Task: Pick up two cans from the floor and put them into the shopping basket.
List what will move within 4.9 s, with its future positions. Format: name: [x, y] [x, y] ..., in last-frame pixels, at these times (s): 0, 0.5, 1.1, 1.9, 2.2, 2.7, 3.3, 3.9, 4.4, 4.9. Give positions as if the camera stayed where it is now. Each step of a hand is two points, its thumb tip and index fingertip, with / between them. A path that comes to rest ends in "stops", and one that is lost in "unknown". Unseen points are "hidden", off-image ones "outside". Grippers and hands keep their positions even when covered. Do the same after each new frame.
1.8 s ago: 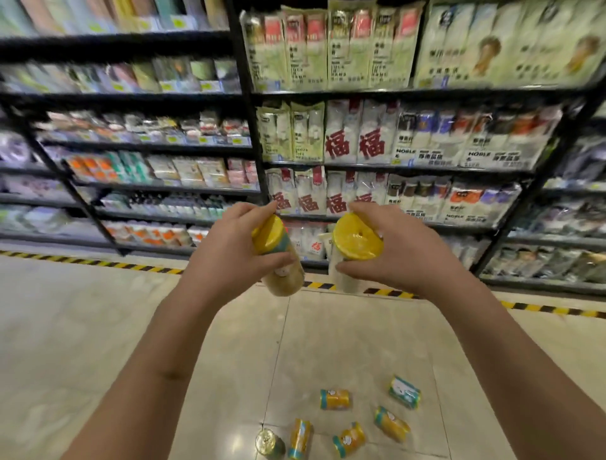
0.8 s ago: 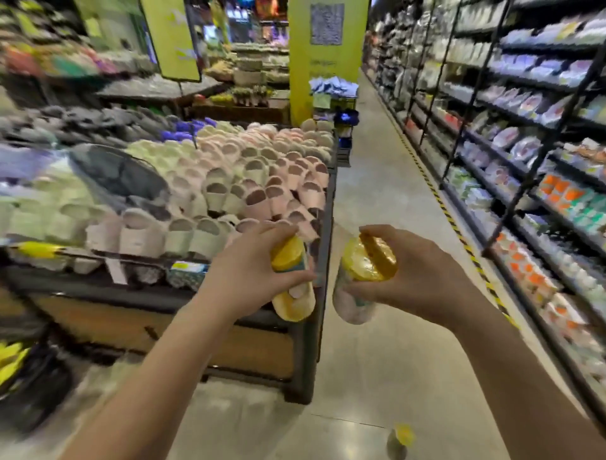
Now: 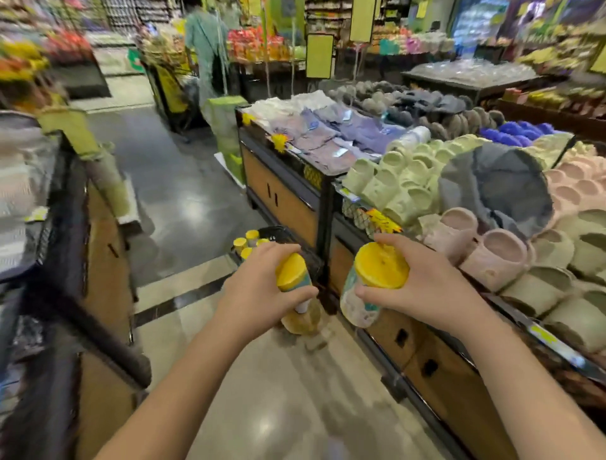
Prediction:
orange can with yellow lid: [298, 292] [258, 203] [245, 192] [266, 239] [265, 246] [267, 255] stops
teal can with yellow lid: [373, 283] [294, 177] [271, 174] [281, 221] [281, 220] [282, 226] [281, 243] stops
teal can with yellow lid: hidden hidden [268, 226] [268, 226] [268, 226] [268, 226] [268, 226] [275, 237] [266, 240] [266, 239]
left hand: [319, 289]/[302, 243] [265, 198]/[252, 179] [248, 193]/[244, 182] [270, 242]/[270, 233] [269, 248]/[268, 239] [271, 256]/[269, 247] [273, 239]/[269, 232] [282, 241]/[275, 233] [265, 248]/[266, 240] [265, 247]/[266, 235]
right hand: [356, 293]/[369, 232] [290, 193]/[290, 163] [268, 184]/[272, 168] [277, 227]/[281, 217] [277, 225]/[282, 215] [278, 232]/[281, 222] [279, 249]/[281, 237] stops

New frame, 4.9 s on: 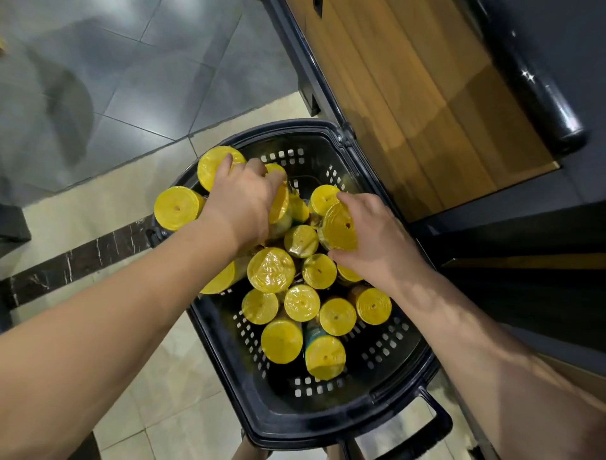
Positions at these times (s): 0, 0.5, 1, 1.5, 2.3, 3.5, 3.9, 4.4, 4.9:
teal can with yellow lid: [277, 207] [282, 163] [279, 162] [262, 152] [262, 152] hidden hidden hidden hidden
left hand: [276, 226]/[281, 174] [283, 179]/[278, 132] [273, 182]/[274, 119] [292, 163]/[302, 59] unknown
right hand: [327, 250]/[338, 192] [329, 251]/[339, 191] [329, 252]/[339, 189] [389, 176]/[401, 90] unknown

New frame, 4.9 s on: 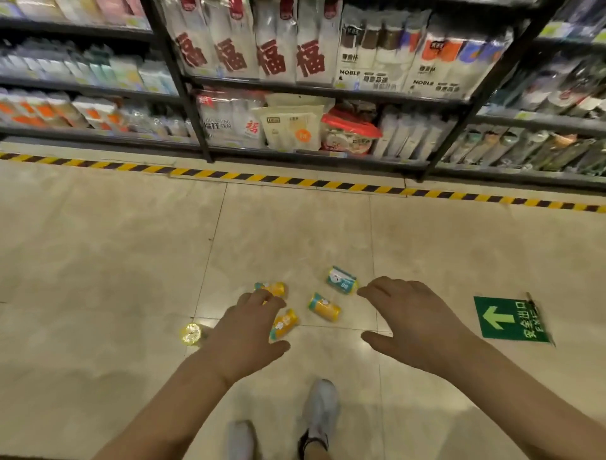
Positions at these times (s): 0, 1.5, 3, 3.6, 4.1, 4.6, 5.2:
orange can with yellow lid: [283, 324] [280, 309] hidden hidden hidden hidden hidden
left hand: [292, 342]/[288, 300] [285, 318]/[281, 301] unknown
right hand: [366, 337]/[365, 303] [312, 313]/[317, 297] unknown

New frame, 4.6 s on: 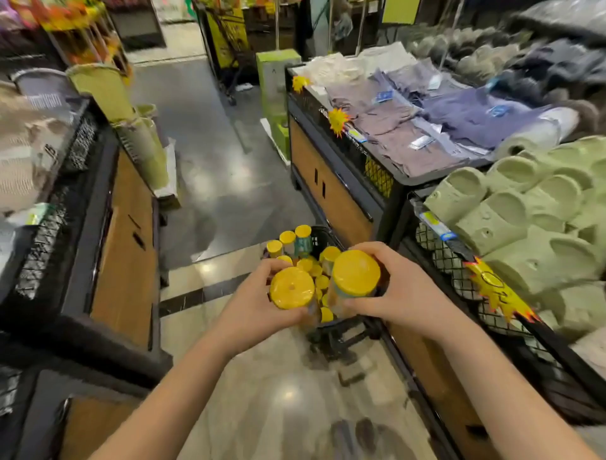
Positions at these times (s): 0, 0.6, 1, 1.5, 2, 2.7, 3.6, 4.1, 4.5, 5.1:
orange can with yellow lid: [294, 295] [283, 241] [294, 268] [294, 281] [296, 282] [298, 258] hidden hidden hidden hidden
orange can with yellow lid: [352, 282] [319, 229] [324, 260] [323, 272] [315, 277] [312, 261] hidden hidden hidden hidden
left hand: [311, 312]/[296, 270] [293, 249]/[285, 231] [297, 276]/[294, 259] [295, 288]/[292, 272] [296, 289]/[296, 271] [303, 256]/[302, 239] [416, 112]/[440, 78] [589, 365]/outside unknown
right hand: [342, 307]/[349, 253] [311, 242]/[319, 217] [319, 269]/[325, 249] [320, 280]/[324, 262] [314, 283]/[318, 267] [314, 258]/[320, 247] [464, 106]/[497, 75] outside unknown

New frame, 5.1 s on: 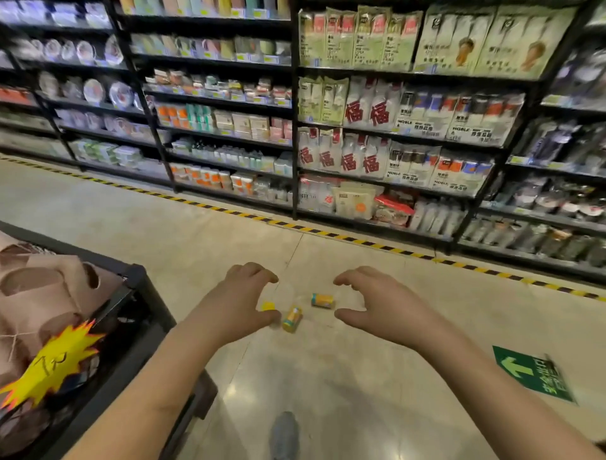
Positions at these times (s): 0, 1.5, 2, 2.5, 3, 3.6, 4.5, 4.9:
teal can with yellow lid: [271, 314] [271, 314] [271, 312] [269, 304] [267, 283] [253, 184] [226, 217] [168, 318]
orange can with yellow lid: [292, 319] [292, 319] [292, 319] [291, 320] [291, 279] [285, 185] [247, 200] [189, 283]
left hand: [283, 312]/[279, 274] [276, 294]/[274, 285] [270, 316]/[273, 304] [269, 309]/[271, 294] [266, 287]/[268, 272] [255, 188]/[254, 170] [239, 217]/[213, 198] [192, 307]/[136, 304]
right hand: [336, 311]/[333, 282] [301, 283]/[301, 277] [297, 304]/[299, 300] [287, 305]/[300, 309] [287, 280]/[291, 272] [281, 191]/[281, 178] [250, 204]/[236, 193] [199, 283]/[166, 277]

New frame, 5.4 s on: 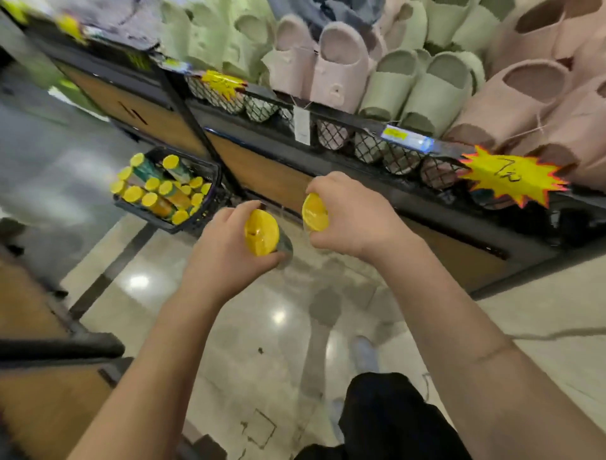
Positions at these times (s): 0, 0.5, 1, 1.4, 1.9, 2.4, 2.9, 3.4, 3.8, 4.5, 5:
teal can with yellow lid: [268, 237] [125, 182] [82, 149] [98, 143] [137, 179] [156, 199] [169, 211] [166, 209] [165, 213] [165, 213] hidden
orange can with yellow lid: [315, 214] [148, 148] [89, 113] [103, 114] [145, 146] [162, 170] [168, 177] [176, 189] [179, 188] [179, 188] hidden
left hand: [286, 256]/[260, 201] [136, 185]/[111, 156] [87, 148]/[65, 129] [99, 138]/[82, 125] [136, 172]/[120, 164] [157, 194]/[140, 186] [168, 209]/[153, 198] [166, 202]/[150, 195] [140, 174]/[125, 166] [51, 29]/[40, 11] outside
right hand: [311, 235]/[308, 193] [147, 158]/[142, 137] [89, 125]/[76, 106] [106, 123]/[96, 109] [150, 154]/[143, 141] [169, 173]/[160, 164] [173, 179]/[166, 171] [178, 194]/[173, 184] [152, 161]/[156, 158] [63, 0]/outside outside

